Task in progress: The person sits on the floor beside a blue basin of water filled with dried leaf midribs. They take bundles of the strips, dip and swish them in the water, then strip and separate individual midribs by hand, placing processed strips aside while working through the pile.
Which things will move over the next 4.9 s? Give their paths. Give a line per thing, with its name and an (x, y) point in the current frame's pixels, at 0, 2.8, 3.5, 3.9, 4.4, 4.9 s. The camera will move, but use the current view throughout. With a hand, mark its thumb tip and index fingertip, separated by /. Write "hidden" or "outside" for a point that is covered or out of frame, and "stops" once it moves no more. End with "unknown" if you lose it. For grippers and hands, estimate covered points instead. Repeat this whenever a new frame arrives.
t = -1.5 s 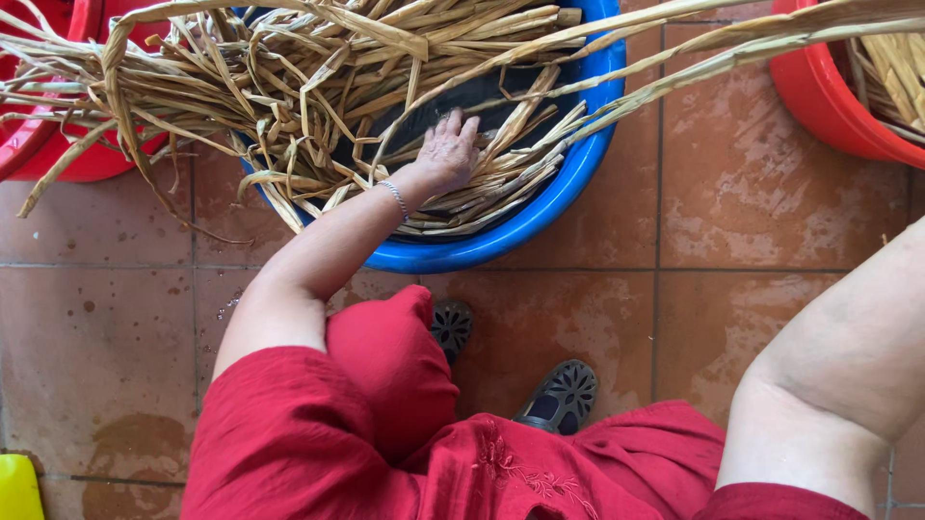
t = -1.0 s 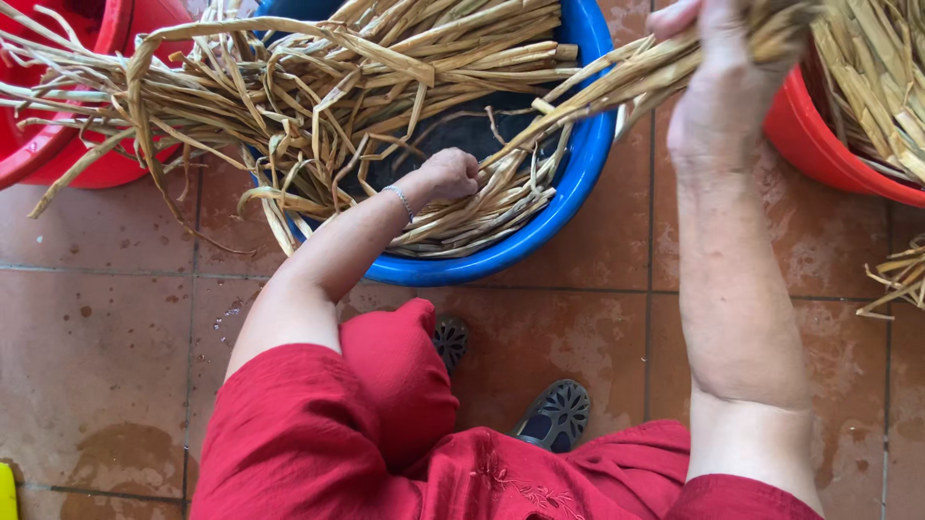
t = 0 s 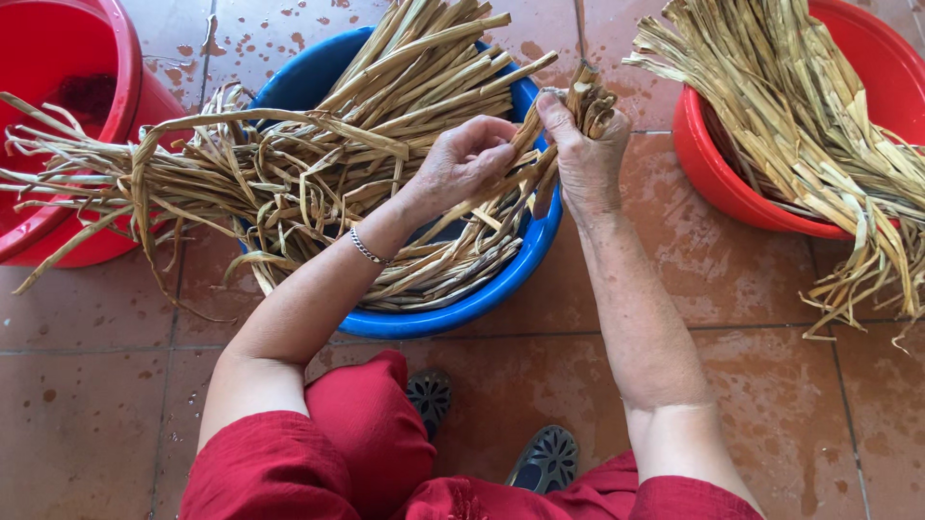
bundle of dried leaf strips: (556, 137) hidden (587, 145) (658, 163) (676, 159) (700, 134)
left hand: (509, 150)/(516, 140) (500, 239)/(501, 222) (569, 113)/(579, 128) (526, 206)/(528, 220) (446, 211)/(448, 172) (691, 205)/(723, 136)

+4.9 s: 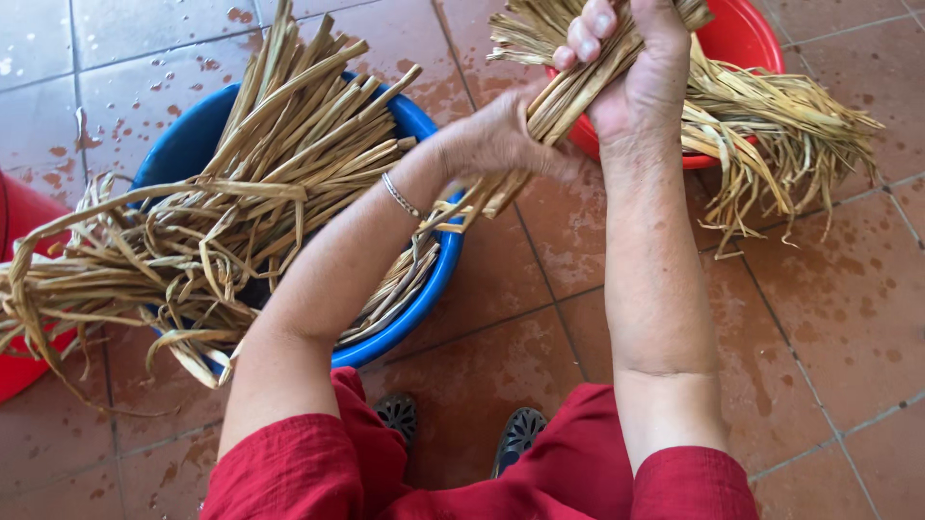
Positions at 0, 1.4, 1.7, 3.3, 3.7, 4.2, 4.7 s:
bundle of dried leaf strips: (556, 108) (402, 161) (387, 172) (269, 161) (199, 162) (497, 161) (683, 120)
left hand: (571, 172)/(580, 104) (404, 88)/(407, 110) (356, 55)/(369, 102) outside outside (342, 116)/(344, 126) (504, 171)/(503, 141)
right hand: outside/(620, 12) (402, 97)/(389, 46) (348, 199)/(340, 158) (374, 215)/(379, 198) (398, 182)/(383, 148) (674, 182)/(676, 156) (738, 172)/(767, 138)

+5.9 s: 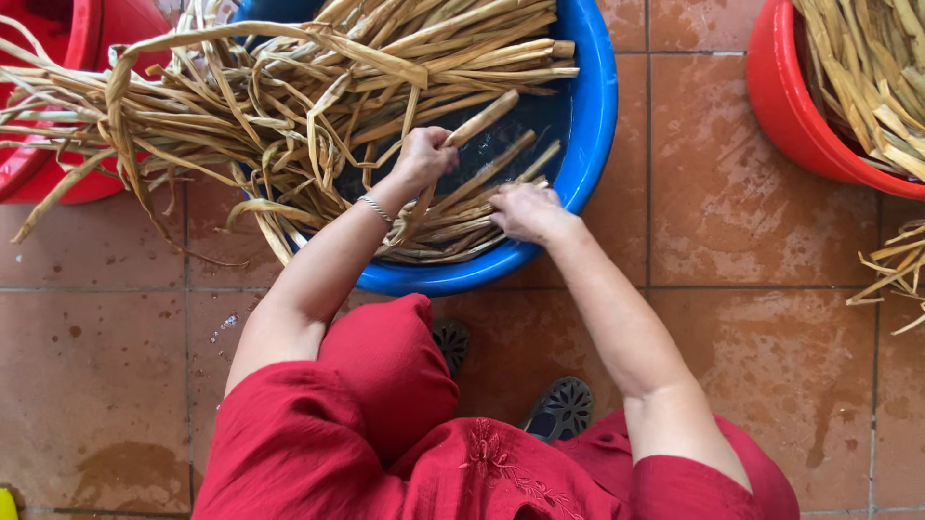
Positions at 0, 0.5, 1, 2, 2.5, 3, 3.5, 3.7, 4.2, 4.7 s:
small bunch of dried leaf strips: (441, 149) (472, 156) (465, 188) (454, 153) (466, 197) (473, 198) (489, 150) (512, 168) (525, 195) (548, 185)
left hand: (459, 147)/(461, 141) (475, 158)/(482, 137) (473, 180)/(475, 186) (469, 157)/(464, 152) (501, 195)/(493, 178) (503, 191)/(501, 174) (490, 155)/(501, 126) (507, 169)/(531, 145) (578, 156)/(581, 186) (613, 159)/(594, 191)
right hand: (495, 213)/(493, 201) (532, 173)/(523, 147) (538, 169)/(536, 175) (514, 186)/(513, 184) (524, 176)/(520, 172) (510, 187)/(508, 184) (536, 150)/(537, 131) (565, 121)/(565, 129) (652, 89)/(621, 88) (670, 84)/(649, 93)

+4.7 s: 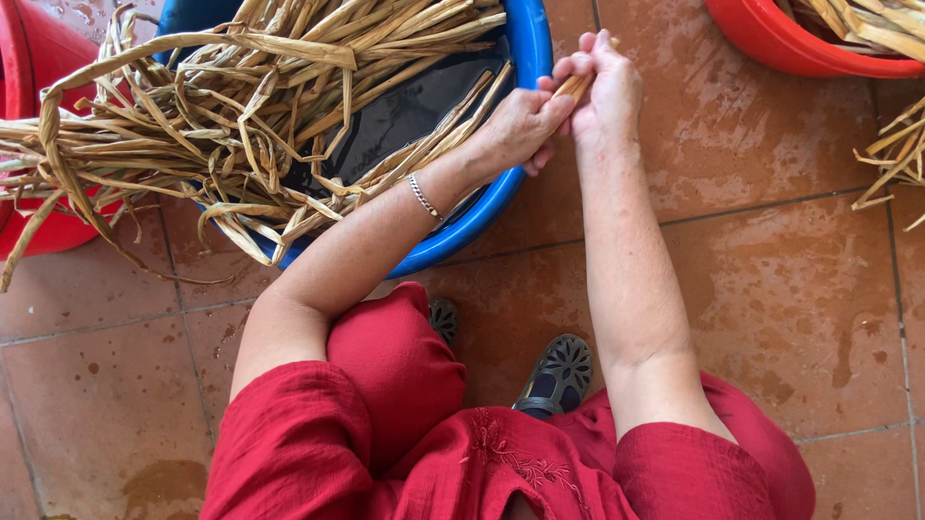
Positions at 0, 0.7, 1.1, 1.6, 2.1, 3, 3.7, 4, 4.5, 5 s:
small bunch of dried leaf strips: (513, 144) (567, 191) (620, 206) (535, 185) (498, 201) (505, 186) (602, 171) (595, 151) (529, 170) (528, 157)
left hand: (571, 103)/(560, 141) (531, 211)/(516, 236) (477, 242)/(464, 251) (373, 183)/(373, 178) (463, 114)/(462, 112) (544, 146)/(535, 166) (455, 214)/(452, 220) (397, 149)/(395, 156) (459, 95)/(464, 96) (524, 100)/(530, 122)
right hand: (619, 12)/(599, 25) (777, 80)/(773, 81) (896, 142)/(886, 140) (720, 35)/(691, 37) (608, 64)/(604, 64) (643, 40)/(623, 48) (831, 83)/(815, 81) (809, 25)/(773, 29) (558, 52)/(537, 57) (562, 51)/(533, 66)

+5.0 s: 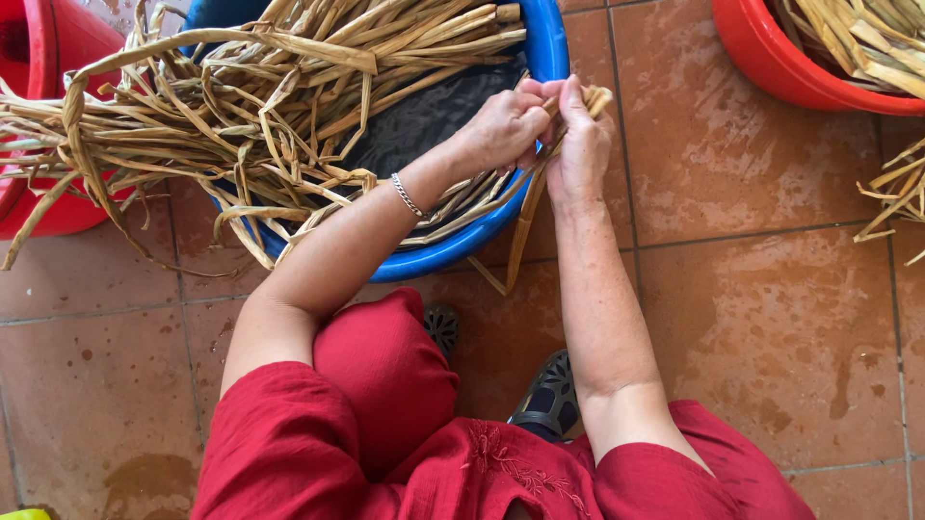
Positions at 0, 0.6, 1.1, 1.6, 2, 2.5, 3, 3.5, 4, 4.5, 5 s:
small bunch of dried leaf strips: (538, 170) (582, 158) (619, 162) (577, 167) (592, 188) (557, 188) (551, 181) (521, 163) (518, 154) (520, 147) (536, 144)
left hand: (536, 115)/(541, 137) (502, 184)/(492, 188) (434, 206)/(433, 201) (369, 186)/(374, 183) (383, 115)/(387, 122) (470, 104)/(462, 103) (520, 110)/(524, 118) (516, 98)/(520, 108) (520, 129)/(525, 139) (520, 153)/(535, 152) (535, 132)/(533, 157)
right hand: (577, 70)/(548, 83) (729, 62)/(708, 66) (856, 103)/(834, 86) (754, 39)/(716, 55) (775, 38)/(724, 69) (613, 55)/(600, 61) (547, 94)/(553, 86) (529, 81)/(513, 80) (564, 64)/(536, 83) (569, 69)/(539, 90) (600, 68)/(578, 83)

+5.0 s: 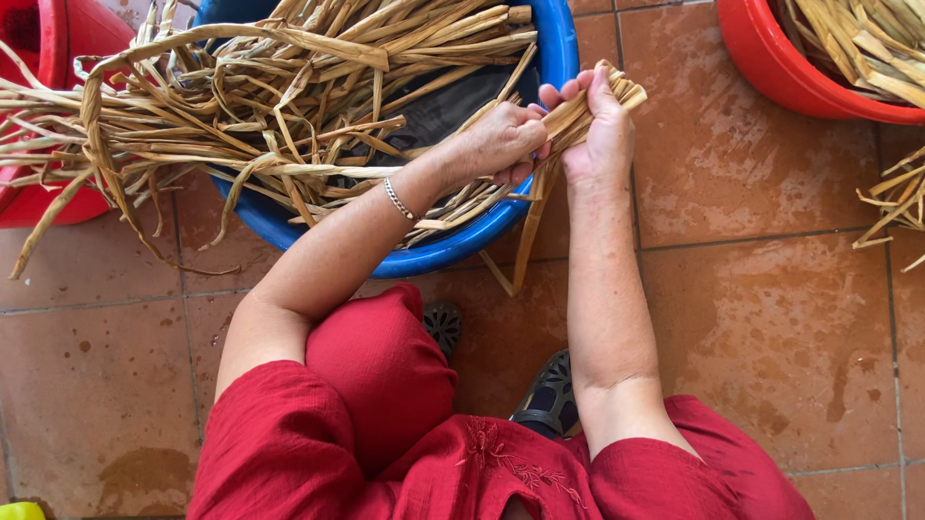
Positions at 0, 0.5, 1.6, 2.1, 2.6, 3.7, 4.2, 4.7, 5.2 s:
small bunch of dried leaf strips: (542, 144) (557, 154) (653, 168) (704, 129) (701, 144) (582, 120) (558, 127) (542, 143) (536, 156)
left hand: (542, 132)/(539, 157) (510, 171)/(504, 178) (455, 225)/(448, 219) (416, 197)/(419, 194) (448, 146)/(438, 134) (511, 111)/(522, 71) (509, 136)/(515, 145) (511, 143)/(506, 143) (519, 147)/(530, 142)
right hand: (607, 71)/(585, 85) (689, 49)/(668, 58) unknown

